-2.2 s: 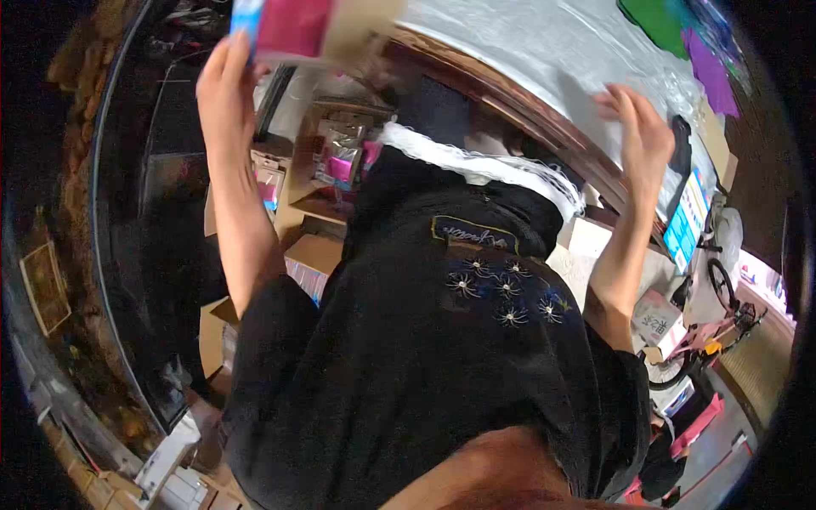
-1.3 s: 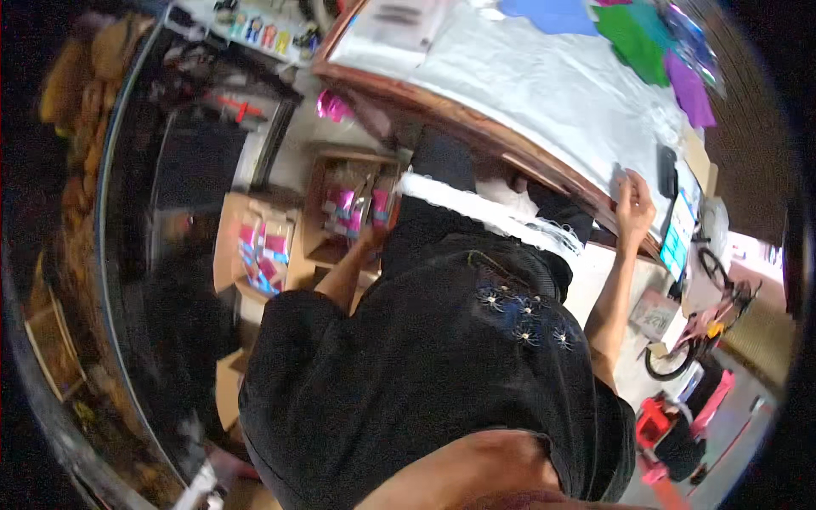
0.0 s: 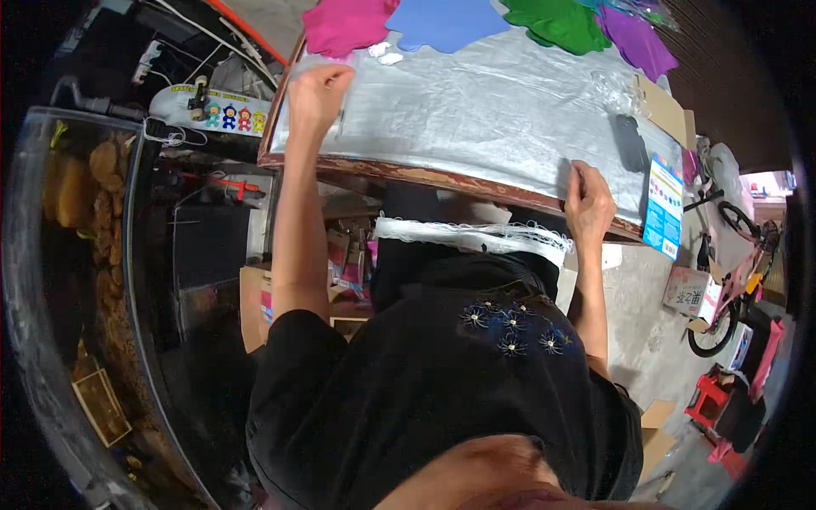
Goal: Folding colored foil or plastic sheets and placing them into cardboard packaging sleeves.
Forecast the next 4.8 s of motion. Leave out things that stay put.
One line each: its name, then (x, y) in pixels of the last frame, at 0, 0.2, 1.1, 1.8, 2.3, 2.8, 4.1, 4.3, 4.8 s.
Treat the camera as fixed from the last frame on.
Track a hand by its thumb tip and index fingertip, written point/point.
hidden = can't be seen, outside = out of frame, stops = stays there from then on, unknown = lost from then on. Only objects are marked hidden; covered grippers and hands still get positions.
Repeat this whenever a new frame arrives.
clear plastic bags: (325, 108) (318, 99) stops
pink foil star balloon: (347, 23) (347, 23) (347, 23) (347, 23) (346, 17) (348, 14) (253, 7) (214, 20) (362, 2)
left hand: (349, 73)/(345, 66) (326, 69)/(316, 65) (329, 101)/(325, 104) (331, 103)/(329, 104) (364, 43)/(360, 33) (361, 41)/(353, 46) (195, 1)/outside (150, 24)/(148, 27) (380, 9)/(382, 0)
right hand: (576, 171)/(577, 164) (575, 170)/(576, 163) (558, 156)/(559, 146) (375, 98)/(350, 81) (392, 103)/(372, 85) (395, 42)/(380, 25) (359, 49)/(359, 36) (362, 49)/(367, 38) (432, 16)/(430, 20)

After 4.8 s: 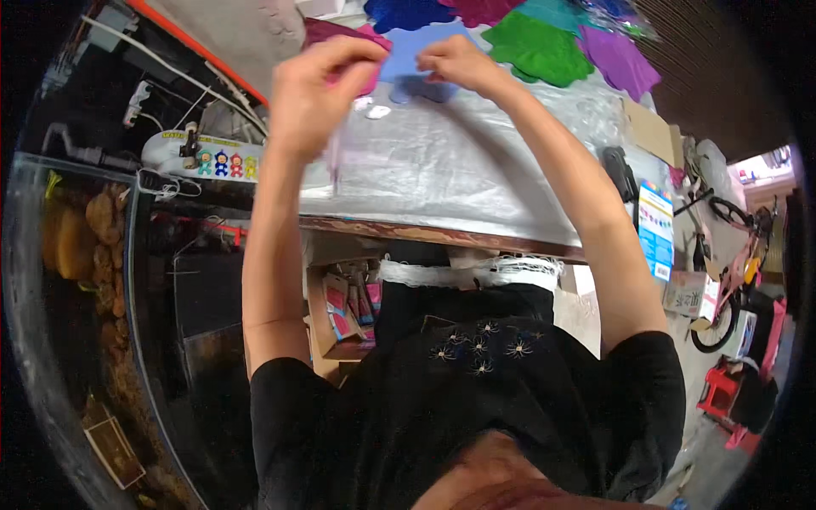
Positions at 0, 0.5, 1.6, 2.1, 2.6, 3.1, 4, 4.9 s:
pink foil star balloon: (351, 54) (491, 150) (492, 175) (492, 175) (492, 175) (492, 175) (492, 175) (436, 176)
light blue foil star balloon: (418, 61) (418, 61) (434, 55) (433, 59) (434, 48) (347, 0) (530, 159) (500, 155)
left hand: (371, 68)/(372, 58) (469, 205)/(471, 209) (439, 89)/(427, 86) (423, 63)/(420, 64) (428, 23)/(424, 16) outside (477, 185)/(480, 181) (433, 148)/(422, 135)
right hand: (420, 62)/(419, 64) (555, 158)/(553, 125) (520, 145)/(506, 123) (469, 100)/(458, 95) (455, 92)/(462, 83) (433, 87)/(436, 65) (566, 154)/(565, 155) (540, 162)/(546, 161)

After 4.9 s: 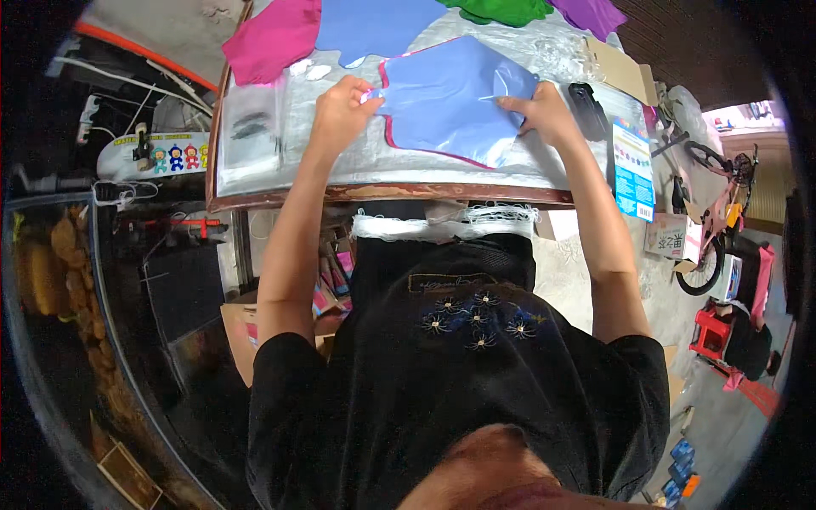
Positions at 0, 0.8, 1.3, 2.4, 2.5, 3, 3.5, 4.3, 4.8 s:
light blue foil star balloon: (453, 99) (456, 97) (467, 91) stops
green foil star balloon: (500, 9) outside outside outside outside outside (493, 24) (507, 101) (472, 98)
left hand: (381, 102)/(368, 90) (469, 16)/(468, 11) (474, 16)/(461, 9) (483, 17)/(475, 16) (484, 15)/(475, 13) outside outside (462, 119)/(484, 130) (380, 111)/(375, 98)
right hand: (499, 103)/(506, 102) (456, 147)/(465, 100) (483, 115)/(482, 75) (520, 37)/(504, 20) (519, 36)/(504, 20) (490, 11)/(496, 3) (485, 17)/(499, 4) (562, 61)/(541, 75) (520, 99)/(521, 100)

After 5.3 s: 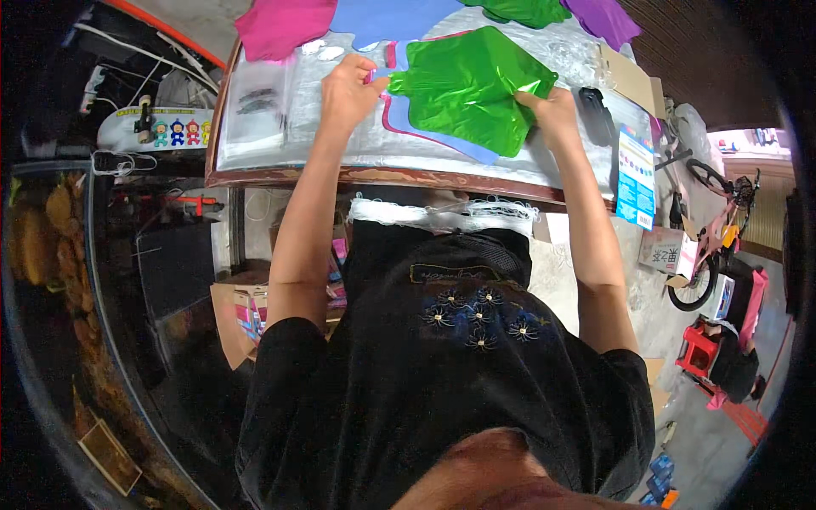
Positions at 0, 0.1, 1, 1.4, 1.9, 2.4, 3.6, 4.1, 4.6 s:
green foil star balloon: (474, 89) (468, 88) (467, 123) stops
purple foil star balloon: (604, 19) (604, 19) (604, 19) (593, 6) (594, 14) (590, 10) (556, 12) (496, 83) (490, 80)
left hand: (389, 80)/(372, 70) (386, 79)/(368, 67) (509, 21)/(507, 9) (605, 37)/(606, 39) (598, 30)/(587, 20) (595, 24)/(586, 22) (502, 12)/(511, 14) (417, 118)/(425, 110) (410, 116)/(402, 98)
right hand: (516, 93)/(516, 91) (511, 92)/(511, 90) (525, 146)/(533, 95) (640, 149)/(645, 122) (654, 105)/(655, 82) (603, 37)/(610, 32) (612, 41)/(572, 42) (542, 94)/(541, 92) (535, 97)/(536, 92)

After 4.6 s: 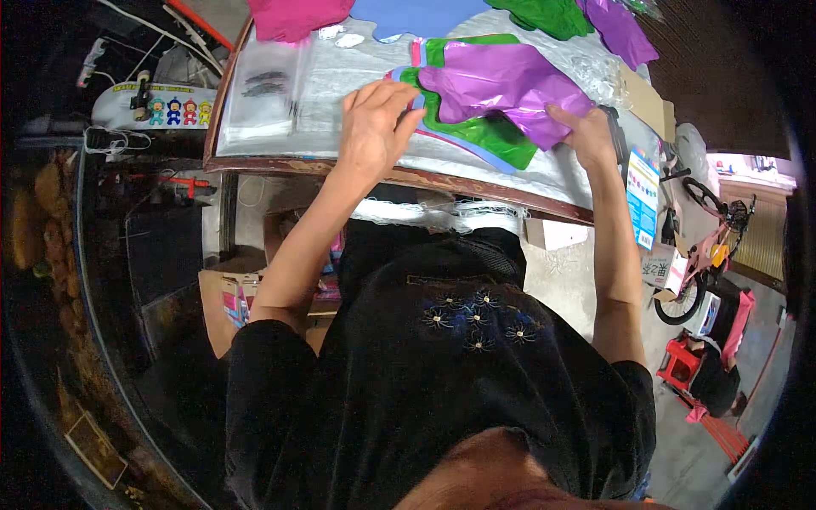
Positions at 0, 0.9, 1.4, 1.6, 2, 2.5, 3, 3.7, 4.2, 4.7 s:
purple foil star balloon: (507, 87) (496, 92) (498, 91) (497, 94) (497, 97) (493, 99) (494, 101) (509, 117) stops
left hand: (427, 116)/(421, 96) (453, 120)/(440, 95) (465, 114)/(448, 86) (462, 113)/(444, 85) (453, 118)/(437, 82) (409, 104)/(386, 68) (391, 33)/(382, 15) outside outside outside
right hand: (551, 109)/(552, 104) (520, 163)/(524, 106) (525, 153)/(526, 108) (522, 154)/(517, 118) (520, 160)/(511, 123) (505, 165)/(499, 126) (503, 154)/(496, 113) (518, 65)/(506, 35) outside outside

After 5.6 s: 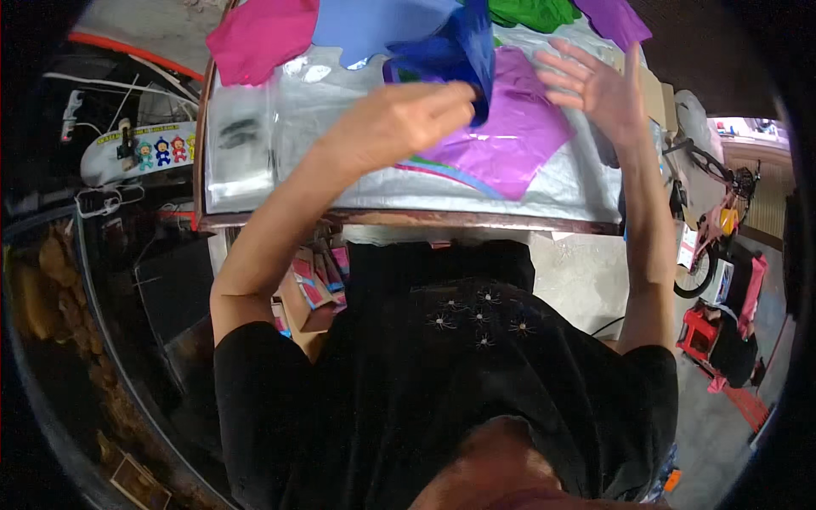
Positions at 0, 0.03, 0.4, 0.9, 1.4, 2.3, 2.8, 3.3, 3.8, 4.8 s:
dark blue foil star balloon: (453, 61) (455, 71) (521, 110) (525, 130) (503, 117) (484, 130) (487, 146) stops
left hand: (443, 118)/(461, 106) (448, 133)/(465, 123) (473, 175)/(483, 163) (464, 157)/(482, 150) (430, 149)/(445, 138) outside outside outside outside unknown
right hand: (624, 39)/(546, 42) (629, 52)/(550, 56) (602, 96)/(541, 109) (593, 99)/(560, 104) (565, 127)/(571, 134) (544, 130)/(539, 97) (557, 88)/(547, 60) outside outside outside

